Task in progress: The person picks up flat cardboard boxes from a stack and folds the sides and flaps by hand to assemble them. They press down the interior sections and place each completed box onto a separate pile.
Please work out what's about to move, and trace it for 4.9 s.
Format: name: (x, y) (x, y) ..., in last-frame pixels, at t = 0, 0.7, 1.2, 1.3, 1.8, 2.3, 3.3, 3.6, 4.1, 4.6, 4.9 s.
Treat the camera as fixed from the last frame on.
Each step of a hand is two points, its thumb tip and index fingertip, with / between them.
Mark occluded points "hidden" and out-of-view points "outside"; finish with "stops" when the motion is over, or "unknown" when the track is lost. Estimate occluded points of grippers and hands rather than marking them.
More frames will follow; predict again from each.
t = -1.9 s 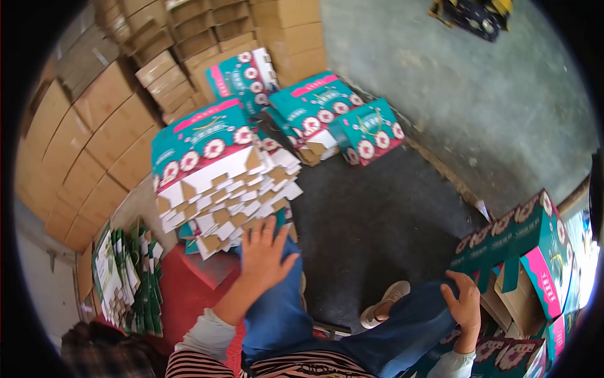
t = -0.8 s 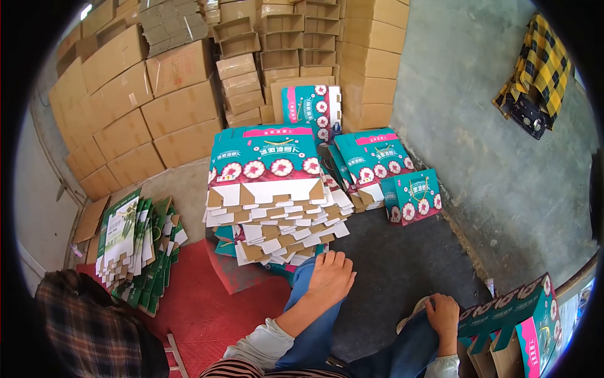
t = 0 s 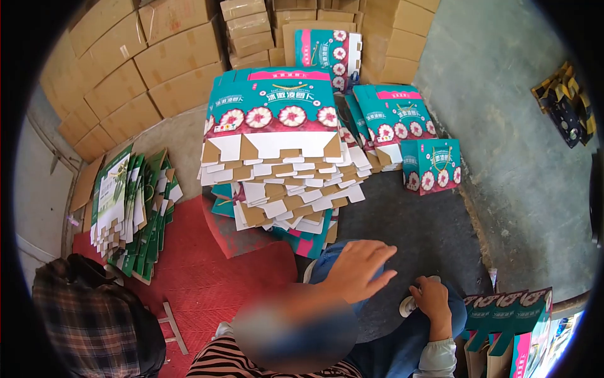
teal and pink cardboard gift box: (274, 113) (277, 115) (278, 116) (279, 118) (319, 116) (407, 262) (411, 282) (415, 278) (433, 266) (428, 265) (435, 267)
left hand: (390, 271)/(390, 248) (246, 162)/(253, 138) (244, 162)/(250, 146) (247, 168)/(252, 149) (278, 143)/(288, 129) (453, 238)/(468, 230) (419, 272)/(420, 251) (408, 269)/(415, 247) (407, 277)/(425, 247) stops
right hand: (412, 290)/(420, 285) (413, 300)/(418, 290) (412, 303)/(418, 293) (412, 302)/(418, 293) (429, 283)/(436, 270) (436, 308)/(435, 302) (425, 287)/(421, 285) (430, 285)/(428, 281) (461, 259)/(458, 254) (473, 251)/(482, 244) (417, 314)/(423, 310)

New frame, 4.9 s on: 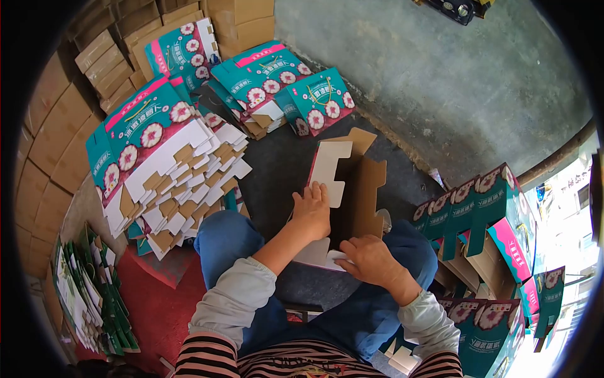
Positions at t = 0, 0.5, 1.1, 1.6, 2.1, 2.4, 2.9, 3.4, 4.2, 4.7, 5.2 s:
teal and pink cardboard gift box: (344, 200) (345, 200) (349, 206) (353, 205) (354, 213) (351, 206) (350, 199) (348, 202) (347, 204) (360, 203) (360, 203)
left hand: (320, 221)/(321, 185) (324, 225)/(323, 191) (336, 224)/(327, 199) (336, 249)/(344, 234) (364, 276)/(364, 249) (331, 258)/(337, 240) (323, 230)/(318, 207) (325, 239)/(323, 215) (325, 241)/(324, 219) (351, 197)/(342, 174) (388, 184)/(391, 173)
right hand: (341, 261)/(347, 253) (344, 269)/(347, 261) (342, 249)/(345, 227) (373, 157)/(376, 147) (370, 179)/(378, 179) (398, 188)/(402, 194) (388, 198)/(393, 178) (366, 226)/(360, 200) (366, 229)/(362, 206) (364, 201)/(369, 169) (399, 169)/(398, 142)

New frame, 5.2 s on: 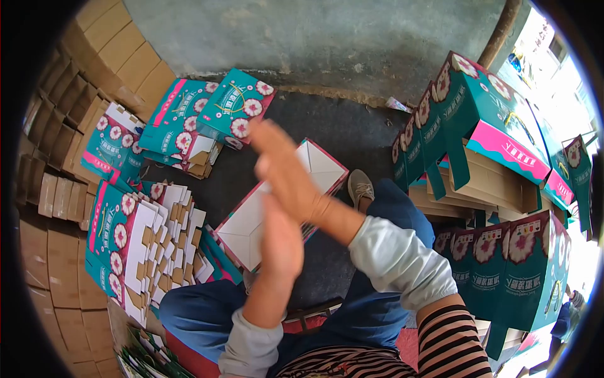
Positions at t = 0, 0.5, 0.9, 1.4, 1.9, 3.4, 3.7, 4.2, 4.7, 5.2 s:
teal and pink cardboard gift box: (281, 206) (279, 209) (289, 216) (246, 171) (285, 219) (281, 227) (278, 226) (277, 227) (281, 227) (282, 224)
left hand: (254, 195)/(275, 168) (213, 231)/(230, 241) (221, 230)/(242, 232) (177, 240)/(189, 225) (233, 270)/(234, 261) (246, 275)/(243, 265) (242, 279)/(238, 269) (246, 270)/(239, 264) (260, 263)/(251, 248) (262, 264)/(257, 245)
right hand: (263, 167)/(253, 132) (316, 149)/(328, 144) (325, 135)/(327, 156) (333, 127)/(326, 138) (317, 161)/(316, 172) (295, 178)/(304, 157) (298, 201)/(300, 165) (306, 207)/(282, 176) (302, 202)/(281, 185) (313, 164)/(322, 157)

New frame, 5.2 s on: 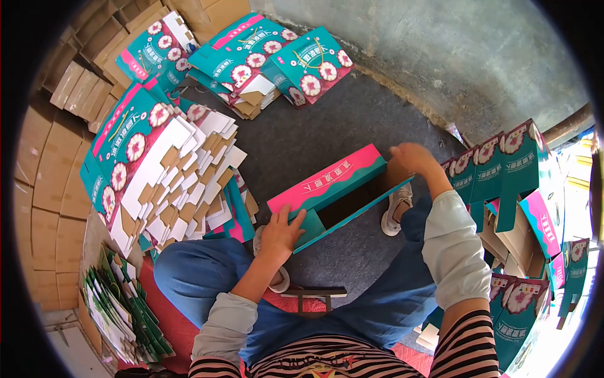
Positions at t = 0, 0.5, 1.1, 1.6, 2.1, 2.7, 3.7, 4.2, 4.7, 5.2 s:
teal and pink cardboard gift box: (337, 198) (333, 201) (331, 199) (335, 170) (461, 128) (562, 186) (559, 175) stops
stack of assembled teal boxes: (498, 184) (498, 184) (498, 184) (498, 184) (498, 184) (498, 184) (498, 184) (491, 191) (494, 196) (501, 206)
left hand: (300, 233)/(303, 211) (300, 232)/(303, 211) (304, 221)/(294, 225) (302, 216)/(292, 208) (392, 208)/(386, 184) (552, 218)/(557, 167) (467, 265)/(464, 247) (465, 237)/(458, 227) (467, 227)/(459, 220) (472, 220)/(466, 212)
right hand: (390, 154)/(397, 151) (385, 204)/(384, 184) (365, 174)/(381, 163) (384, 153)/(402, 131) (525, 203)/(553, 182) (579, 251)/(577, 251) (428, 191)/(429, 185) (437, 202)/(437, 196) (443, 206)/(444, 201) (460, 218)/(460, 215)

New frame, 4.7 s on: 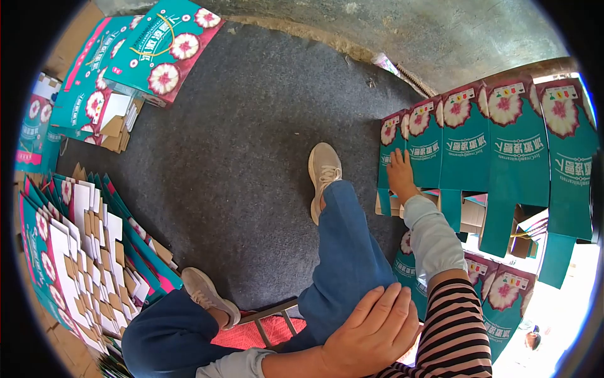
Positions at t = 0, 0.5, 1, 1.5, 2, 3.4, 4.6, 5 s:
teal and pink cardboard gift box: (49, 265) (49, 265) (49, 265) (49, 265) (49, 265) (57, 271) hidden (191, 323)
stack of assembled teal boxes: (462, 156) (470, 163) (483, 180) stops
stack of assembled teal boxes: (477, 298) (477, 298) (477, 298) (461, 311) (469, 303) hidden (477, 377) (477, 377)
left hand: (421, 324)/(408, 306) (434, 295)/(424, 275) (407, 332)/(395, 299) (297, 372)/(264, 353) (301, 362)/(283, 350) (86, 317)/(72, 306) unknown
right hand: (391, 174)/(391, 165) (416, 178)/(416, 173) (360, 243)/(362, 233) (388, 290)/(392, 279) (411, 283)/(420, 274) (272, 343)/(260, 332) unknown

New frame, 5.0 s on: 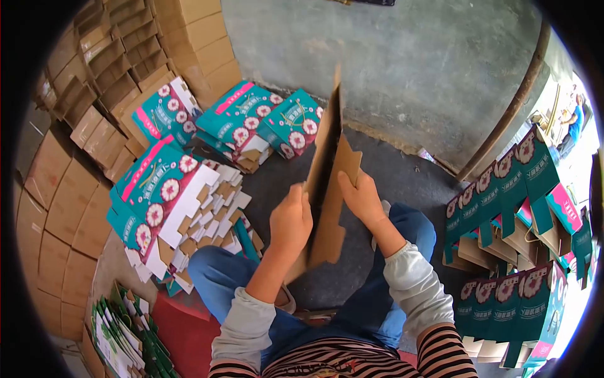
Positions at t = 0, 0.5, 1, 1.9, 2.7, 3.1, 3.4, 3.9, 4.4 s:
teal and pink cardboard gift box: (326, 189) (332, 213) (339, 210) (339, 209) (343, 211) (343, 214) (344, 217) (333, 214) (320, 208)
left hand: (306, 196)/(303, 189) (292, 230)/(291, 222) (317, 229)/(323, 193) (331, 222)/(333, 188) (339, 250)/(325, 228) (336, 256)/(324, 235) (350, 264)/(348, 245) (328, 255)/(326, 239) (307, 230)/(295, 213)
right hand: (343, 172)/(341, 164) (358, 190)/(357, 191) (355, 170)/(358, 170) (351, 271)/(351, 262) (341, 218)/(343, 197) (347, 155)/(348, 161) (344, 182)/(344, 165) (366, 181)/(370, 172) (359, 190)/(355, 171)

